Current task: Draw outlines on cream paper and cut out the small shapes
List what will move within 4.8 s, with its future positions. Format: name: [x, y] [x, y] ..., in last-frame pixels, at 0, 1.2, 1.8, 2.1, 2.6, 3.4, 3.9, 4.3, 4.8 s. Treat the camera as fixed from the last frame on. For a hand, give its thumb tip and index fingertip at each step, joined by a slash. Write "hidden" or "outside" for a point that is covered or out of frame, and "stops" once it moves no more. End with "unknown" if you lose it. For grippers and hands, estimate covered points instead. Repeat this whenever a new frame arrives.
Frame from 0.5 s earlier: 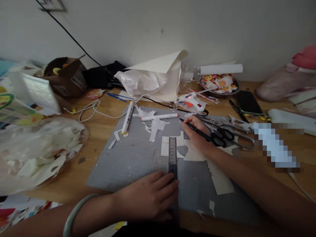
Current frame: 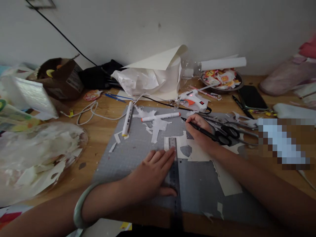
black pen: [201, 131] [204, 138] [200, 140] [200, 137] [199, 132] [200, 133] stops
steel ruler: [175, 184] [172, 178] stops
left hand: [176, 196]/[175, 154] [172, 197]/[173, 157] [172, 200]/[173, 158] [171, 199]/[173, 157] [171, 196]/[173, 157] [171, 196]/[174, 158] [170, 196]/[173, 158] [170, 196]/[173, 158] [169, 194]/[172, 157]
right hand: [187, 124]/[187, 123] [189, 132]/[185, 135] [181, 134]/[180, 134] [182, 134]/[183, 132] [184, 135]/[184, 134] stops

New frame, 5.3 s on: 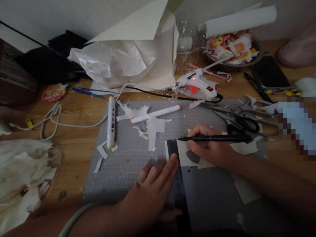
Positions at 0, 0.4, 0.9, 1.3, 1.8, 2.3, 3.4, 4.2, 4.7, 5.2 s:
black pen: [214, 138] [214, 138] [214, 138] [214, 139] [214, 141] [216, 148] [219, 152] [218, 149] [221, 133] [219, 132]
left hand: [178, 211]/[176, 166] [176, 212]/[176, 167] [178, 212]/[176, 167] [180, 213]/[177, 166] [180, 213]/[177, 166] [180, 213]/[177, 166] [179, 214]/[177, 166] [179, 214]/[177, 166] [182, 200]/[177, 165] [170, 191]/[185, 183]
right hand: [190, 142]/[190, 141] [190, 141]/[190, 140] [189, 141]/[190, 141] [189, 141]/[189, 141] [189, 143]/[189, 143] [189, 147]/[191, 147] [192, 153]/[192, 153] [192, 151]/[193, 152] [194, 135]/[193, 133] [193, 133]/[192, 132]

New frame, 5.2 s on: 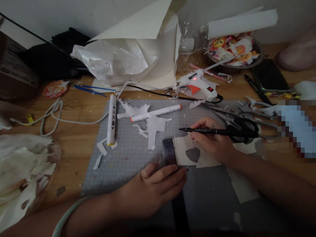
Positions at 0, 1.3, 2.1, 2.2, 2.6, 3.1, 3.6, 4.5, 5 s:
black pen: [218, 132] [241, 148] [245, 164] [241, 165] [235, 160] [233, 159] [232, 160] [233, 160] [246, 158]
steel ruler: [177, 194] [198, 195] [226, 146] [226, 152] [220, 152] [218, 149] stops
left hand: [169, 189]/[183, 181] [183, 178]/[185, 171] [206, 198]/[206, 188] [204, 197]/[199, 181] [195, 188]/[198, 174] [190, 183]/[194, 175] [190, 180]/[196, 167] [186, 174]/[192, 162] [185, 177]/[191, 163]
right hand: [193, 132]/[192, 131] [212, 143]/[220, 135] [227, 154]/[231, 147] [227, 153]/[229, 145] [225, 153]/[223, 147] [223, 155]/[221, 146] [224, 155]/[220, 146] [223, 154]/[221, 146] [234, 148]/[229, 148]

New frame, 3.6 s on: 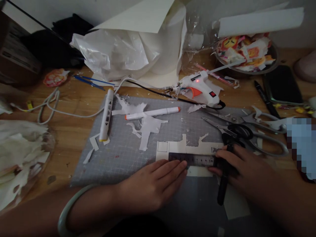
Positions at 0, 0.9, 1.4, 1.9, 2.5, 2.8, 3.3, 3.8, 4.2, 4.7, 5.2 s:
black pen: [225, 174] [225, 174] [239, 176] [233, 160] [226, 141] [214, 145] [207, 147] [207, 147] [207, 147] [211, 149] [216, 145]
left hand: [176, 189]/[185, 176] [174, 182]/[182, 170] [173, 184]/[181, 171] [172, 184]/[181, 172] [172, 185]/[181, 172] [172, 185]/[182, 171] [173, 182]/[183, 169] stops
right hand: [216, 168]/[215, 156] [215, 167]/[216, 156] [228, 163]/[223, 161] unknown

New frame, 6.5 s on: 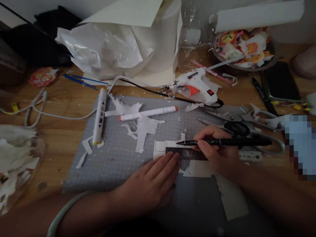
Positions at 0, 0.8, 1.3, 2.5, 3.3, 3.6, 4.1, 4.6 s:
black pen: [223, 142] [222, 147] [222, 148] [223, 144] [219, 143] [215, 135] [216, 140] [211, 158]
right hand: [196, 141]/[196, 144] [194, 144]/[192, 146] [195, 143]/[193, 146] [196, 138]/[194, 141] [193, 142]/[193, 143] [195, 135]/[196, 141] [192, 139]/[193, 143] [185, 150]/[186, 146]

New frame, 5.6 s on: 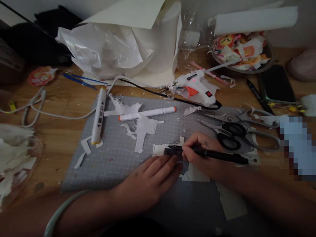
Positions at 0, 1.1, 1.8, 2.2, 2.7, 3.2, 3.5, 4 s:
black pen: [207, 153] [204, 152] [211, 148] [217, 147] [217, 145] [216, 147] stops
right hand: [182, 149]/[187, 153] [182, 147]/[186, 153] [184, 143]/[189, 147] [189, 139]/[193, 145] [190, 136]/[194, 142] [190, 138]/[194, 143] [191, 138]/[195, 144] [189, 140]/[193, 145]

